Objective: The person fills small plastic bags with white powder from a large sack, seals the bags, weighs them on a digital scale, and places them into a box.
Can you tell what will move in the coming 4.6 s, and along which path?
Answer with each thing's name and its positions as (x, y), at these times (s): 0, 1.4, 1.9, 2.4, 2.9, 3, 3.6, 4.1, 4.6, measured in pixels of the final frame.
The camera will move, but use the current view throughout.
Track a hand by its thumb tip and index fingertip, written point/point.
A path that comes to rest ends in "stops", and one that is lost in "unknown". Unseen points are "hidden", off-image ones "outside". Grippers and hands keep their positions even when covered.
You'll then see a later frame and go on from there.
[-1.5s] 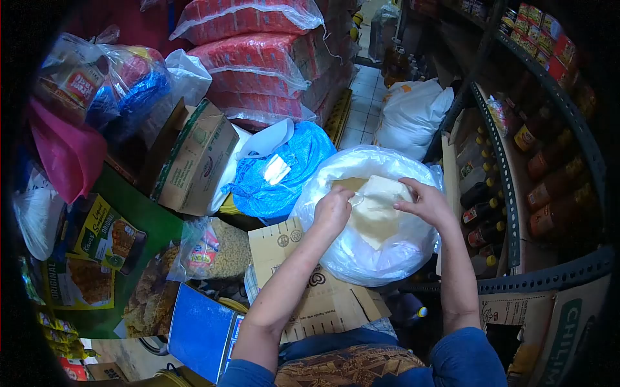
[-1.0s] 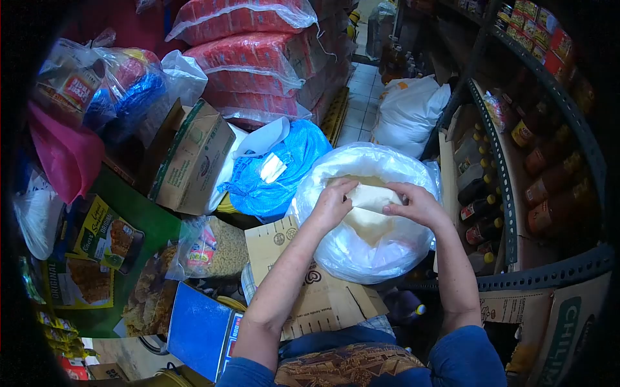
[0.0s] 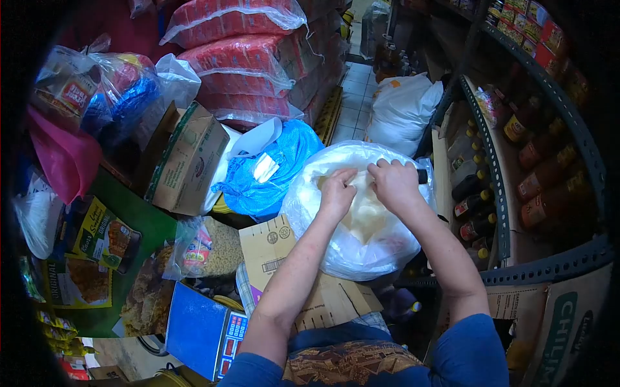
translucent plastic scoop with black cap: (376, 180) (369, 205) (347, 212) (368, 179) (371, 158) (367, 158) (375, 138) (388, 193) (371, 211)
small clear plastic bag of white powder: (356, 200) (326, 180) (326, 178) (329, 189) (345, 191) (346, 191) (348, 188) (351, 187) (355, 194)
left hand: (350, 189)/(354, 169) (329, 160)/(329, 139) (329, 160)/(331, 139) (334, 171)/(338, 149) (349, 173)/(350, 152) (350, 173)/(351, 152) (353, 170)/(354, 150) (349, 173)/(353, 154) (357, 165)/(342, 149)
right hand: (375, 180)/(376, 176) (365, 208)/(363, 203) (345, 227)/(338, 211) (378, 187)/(374, 164) (378, 164)/(376, 149) (377, 162)/(374, 149) (368, 147)/(365, 145) (391, 207)/(388, 192) (366, 182)/(366, 181)

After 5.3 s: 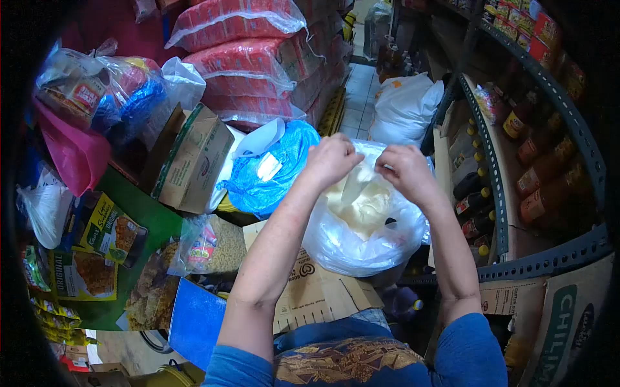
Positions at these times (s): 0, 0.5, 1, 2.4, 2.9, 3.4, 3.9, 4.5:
small clear plastic bag of white powder: (356, 184) (344, 193) (207, 206) (178, 339) (182, 329) (182, 329) (181, 334) (164, 279)
left hand: (358, 158)/(351, 157) (349, 156)/(339, 154) (232, 151)/(230, 154) (190, 304)/(188, 310) (279, 253)/(259, 222) (241, 262)/(225, 249) (193, 304)/(189, 309) (170, 272)/(170, 279)
right hand: (380, 172)/(382, 169) (370, 171)/(374, 166) (368, 211)/(366, 208) (377, 223)/(374, 195) (370, 220)/(375, 192) (370, 222)/(373, 198) (377, 196)/(377, 188) (310, 229)/(296, 204)

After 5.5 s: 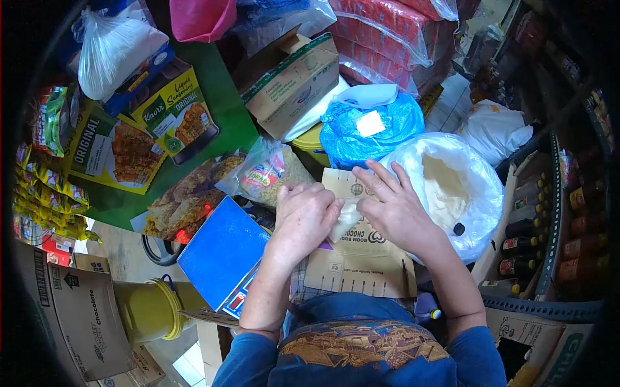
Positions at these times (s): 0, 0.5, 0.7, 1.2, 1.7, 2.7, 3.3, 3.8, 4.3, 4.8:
small clear plastic bag of white powder: (344, 221) (334, 220) (336, 217) (349, 211) (343, 226) (349, 217) (349, 209) (259, 177) (179, 248) (200, 260)
left hand: (341, 203)/(328, 209) (325, 209)/(311, 208) (334, 238)/(332, 193) (362, 234)/(357, 201) (354, 221)/(356, 211) (351, 204)/(346, 210) (337, 188)/(337, 198) (250, 154)/(255, 155) (182, 226)/(183, 240) (235, 228)/(232, 236)
right hand: (371, 216)/(367, 207) (357, 224)/(355, 219) (351, 225)/(350, 220) (394, 213)/(397, 179) (341, 210)/(341, 204) (328, 233)/(338, 210) (357, 231)/(374, 196) (439, 201)/(441, 182) (450, 220)/(453, 206) (446, 223)/(449, 211)

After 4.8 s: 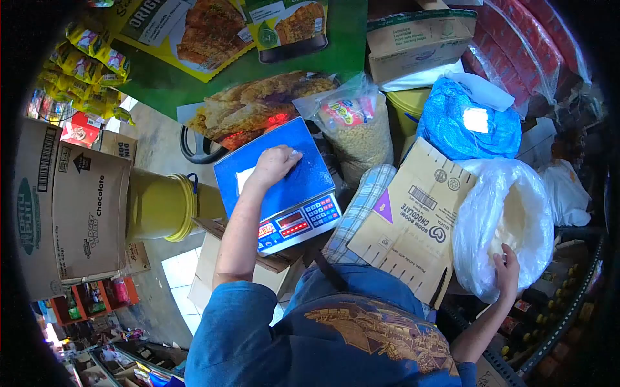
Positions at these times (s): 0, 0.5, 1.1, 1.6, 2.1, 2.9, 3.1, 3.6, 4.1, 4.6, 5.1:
small clear plastic bag of white powder: (248, 179) (287, 155) (374, 209) (311, 193) (263, 157) (265, 178) (268, 179) (268, 179) (280, 177) (270, 173) (261, 174)
left hand: (300, 156)/(291, 163) (273, 135)/(278, 151) (441, 236)/(459, 211) (310, 143)/(329, 155) (271, 150)/(264, 153) (324, 175)/(322, 165) (346, 188)/(344, 173) (311, 182)/(304, 162) (261, 197)/(256, 168) (241, 187)/(239, 158) (296, 188)/(295, 160)
right hand: (497, 257)/(504, 246) (513, 243)/(522, 228) (422, 239)/(436, 206) (456, 233)/(465, 209) (473, 236)/(481, 216) (475, 238)/(484, 218) unknown

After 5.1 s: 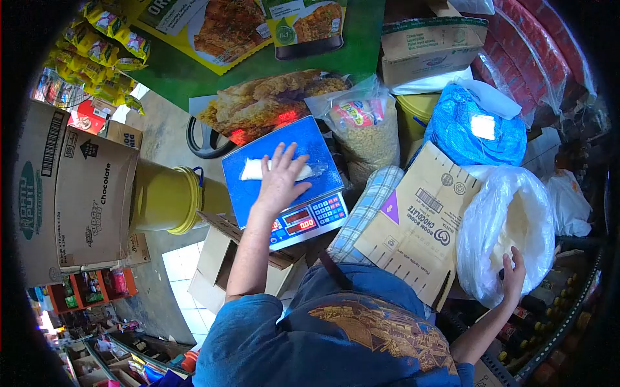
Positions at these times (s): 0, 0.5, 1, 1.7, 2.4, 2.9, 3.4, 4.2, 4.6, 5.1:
translucent plastic scoop with black cap: (505, 250) (505, 250) (505, 250) (505, 244) (511, 244) (520, 242) (516, 239) (541, 242) (561, 238) (550, 237)
small clear plastic bag of white powder: (271, 169) (266, 169) (276, 175) (271, 172) (273, 173) (285, 177) (283, 177) (363, 161) (480, 212) (486, 217)
left hand: (306, 185)/(306, 158) (312, 181)/(312, 177) (333, 213)/(336, 197) (315, 197)/(312, 180) (311, 190)/(313, 181) (299, 195)/(304, 194) (294, 198)/(300, 195) (318, 155)/(338, 142) (464, 195)/(478, 190) (480, 212)/(492, 201)

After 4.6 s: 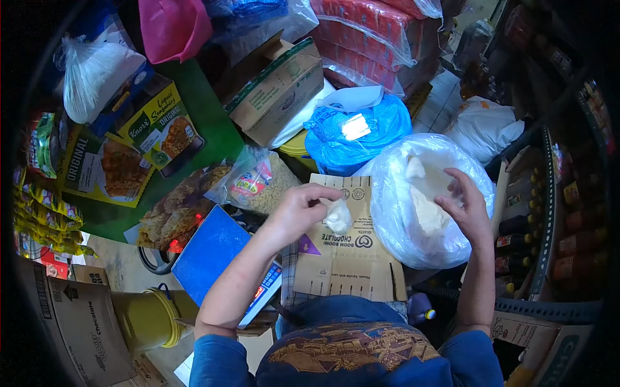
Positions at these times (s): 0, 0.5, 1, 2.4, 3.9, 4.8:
translucent plastic scoop with black cap: (428, 179) (387, 196) (381, 173) (432, 208) stops
small clear plastic bag of white powder: (336, 215) (345, 215) (344, 215) (194, 259) stops
left hand: (322, 210)/(336, 196) (347, 212)/(358, 194) (344, 207)/(354, 188) (188, 259)/(189, 249) (393, 186)/(413, 186) (232, 253)/(215, 249)
right hand: (438, 199)/(450, 170) (404, 210)/(406, 177) (394, 186)/(385, 176) (432, 223)/(439, 196) (403, 214)/(406, 189) (435, 212)/(442, 191)

